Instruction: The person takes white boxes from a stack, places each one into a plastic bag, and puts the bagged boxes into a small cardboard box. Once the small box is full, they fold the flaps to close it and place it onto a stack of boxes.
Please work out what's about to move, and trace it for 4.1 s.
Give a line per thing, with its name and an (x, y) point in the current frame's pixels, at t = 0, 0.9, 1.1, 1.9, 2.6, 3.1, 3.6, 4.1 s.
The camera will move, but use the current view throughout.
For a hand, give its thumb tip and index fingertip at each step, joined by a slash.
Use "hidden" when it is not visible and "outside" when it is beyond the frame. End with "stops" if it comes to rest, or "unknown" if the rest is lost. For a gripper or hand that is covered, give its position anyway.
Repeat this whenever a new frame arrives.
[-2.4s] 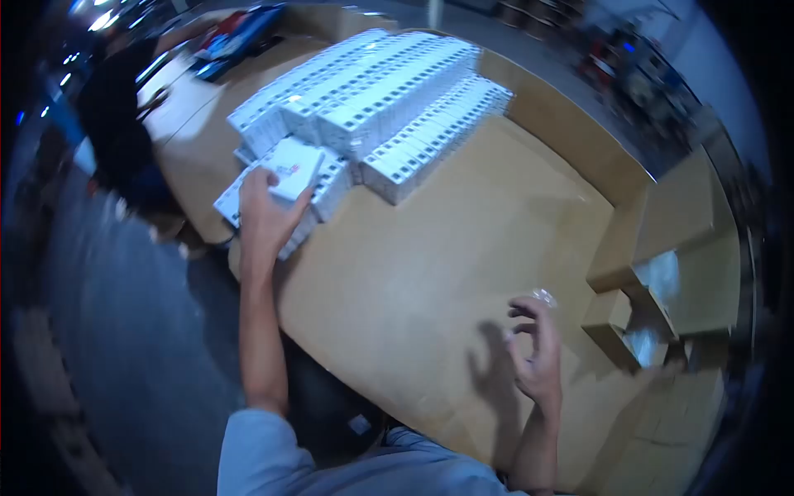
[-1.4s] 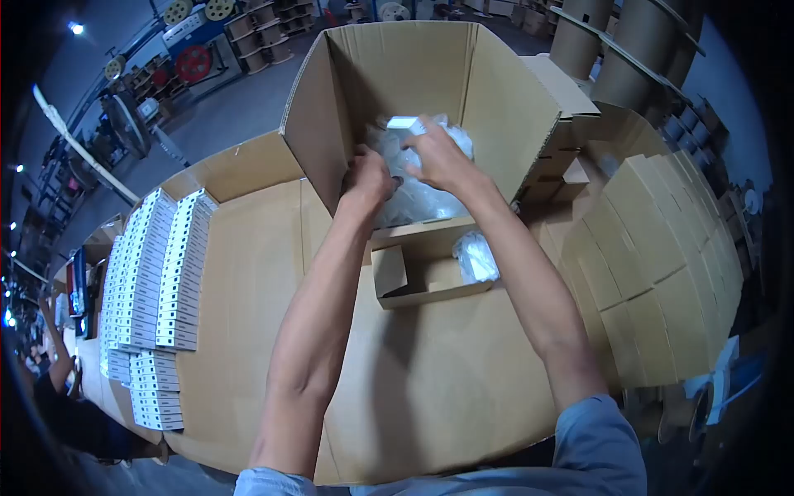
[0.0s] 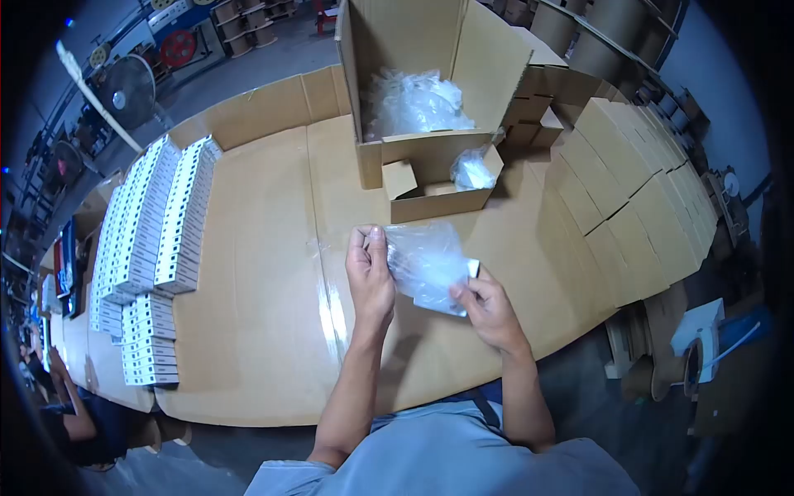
small white product box: (447, 288) (427, 268) (450, 268) (465, 278) (456, 259) (434, 260) (451, 225) (441, 233)
clear plastic bag: (424, 260) (397, 278) (425, 282) (444, 287) (424, 296) (422, 300) (429, 298) (430, 299)
left hand: (377, 228)/(385, 238) (378, 271)/(378, 276) (371, 275)/(358, 277) (430, 274)/(425, 266) (431, 302)/(407, 278) (429, 308)/(412, 283) (433, 323)/(419, 286) (435, 322)/(419, 284)
right hand: (451, 288)/(452, 296) (423, 284)/(418, 281) (443, 288)/(439, 285) (457, 295)/(463, 293) (458, 283)/(456, 278) (443, 297)/(441, 281) (450, 259)/(449, 242) (454, 238)/(477, 220)

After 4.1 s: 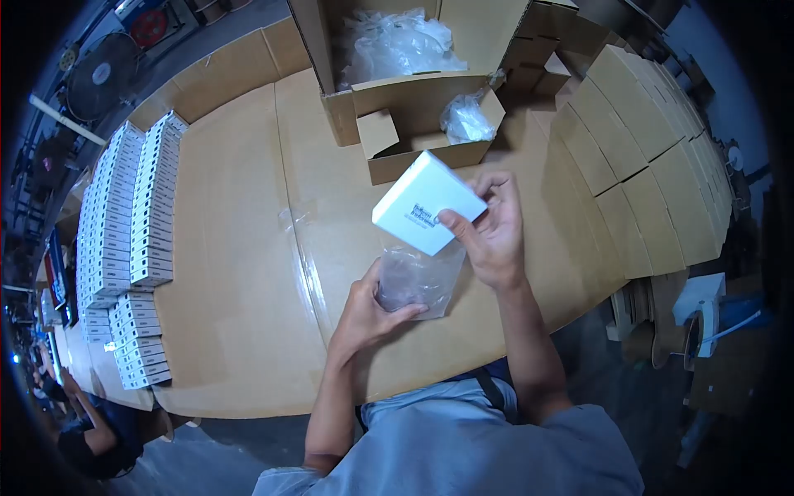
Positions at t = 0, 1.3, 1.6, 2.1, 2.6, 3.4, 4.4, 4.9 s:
small white product box: (428, 205) (403, 253) (404, 263) (405, 265) (410, 273) (405, 269) (451, 117) (476, 118)
clear plastic bag: (419, 279) (406, 271) (405, 268) (405, 264) (410, 269) (400, 270) (450, 115) (474, 118)
left hand: (425, 307)/(406, 260) (358, 255)/(367, 229) (358, 264)/(366, 222) (354, 265)/(364, 226) (389, 265)/(399, 261) (386, 269)/(368, 229) (159, 356)/(147, 344) (105, 322)/(91, 316)
right hand: (445, 211)/(475, 186) (440, 256)/(442, 245) (446, 259)/(445, 252) (442, 270)/(441, 256) (429, 270)/(427, 258) (424, 279)/(421, 257) (467, 129)/(469, 115) (484, 126)/(491, 123)

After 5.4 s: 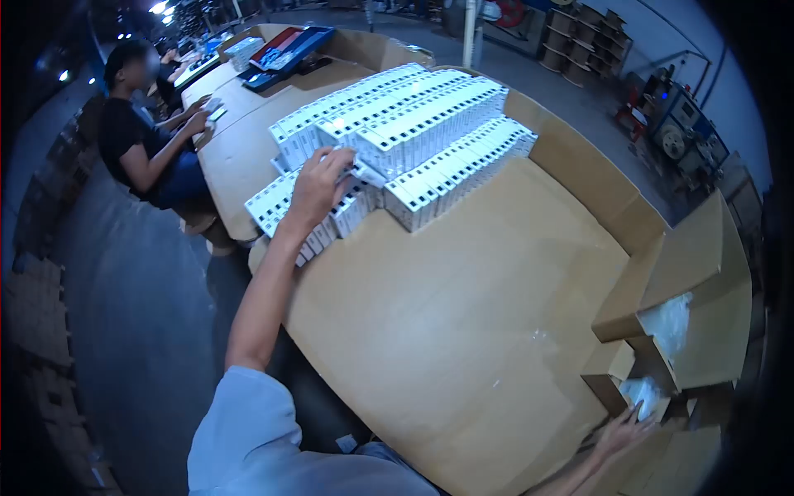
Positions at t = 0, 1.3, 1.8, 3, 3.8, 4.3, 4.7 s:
small white product box: (362, 172) (708, 384) (714, 345) (586, 441) (576, 452) (590, 457) (593, 455)
clear plastic bag: hidden hidden (683, 331) (561, 437) (554, 434) (573, 436) (567, 437)
left hand: (343, 182)/(352, 160) (667, 304)/(664, 292) (676, 315)/(684, 297) (579, 420)/(591, 409) (594, 398)/(598, 376) (542, 437)/(551, 420) (560, 451)/(568, 428)
right hand: (633, 407)/(644, 403) (691, 390)/(697, 382) (703, 343)/(701, 344) (570, 453)/(568, 444) (555, 460)/(552, 460) (576, 461)/(564, 461) (573, 466)/(573, 460)

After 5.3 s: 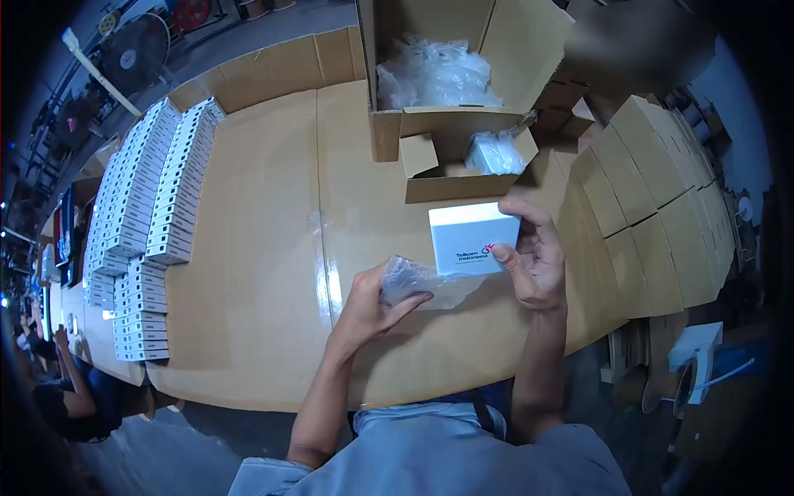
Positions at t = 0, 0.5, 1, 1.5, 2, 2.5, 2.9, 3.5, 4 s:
small white product box: (473, 239) (449, 239) (422, 249) (428, 270) (427, 279) (429, 275) (425, 277) (469, 184) (478, 145)
clear plastic bag: (429, 285) (439, 284) (421, 277) (428, 274) (427, 277) (427, 273) (422, 273) (466, 179) (475, 142)
left hand: (425, 299)/(417, 278) (437, 295)/(426, 263) (399, 261)/(408, 258) (380, 258)/(397, 228) (389, 258)/(400, 230) (397, 261)/(412, 267) (383, 257)/(403, 258) (329, 276)/(323, 249) (153, 288)/(138, 277)
right hand: (493, 250)/(501, 206) (460, 230)/(467, 198) (459, 258)/(463, 233) (464, 268)/(464, 262) (438, 287)/(442, 263) (462, 267)/(459, 262) (439, 290)/(438, 268) (495, 214)/(505, 202) (499, 164)/(505, 150)

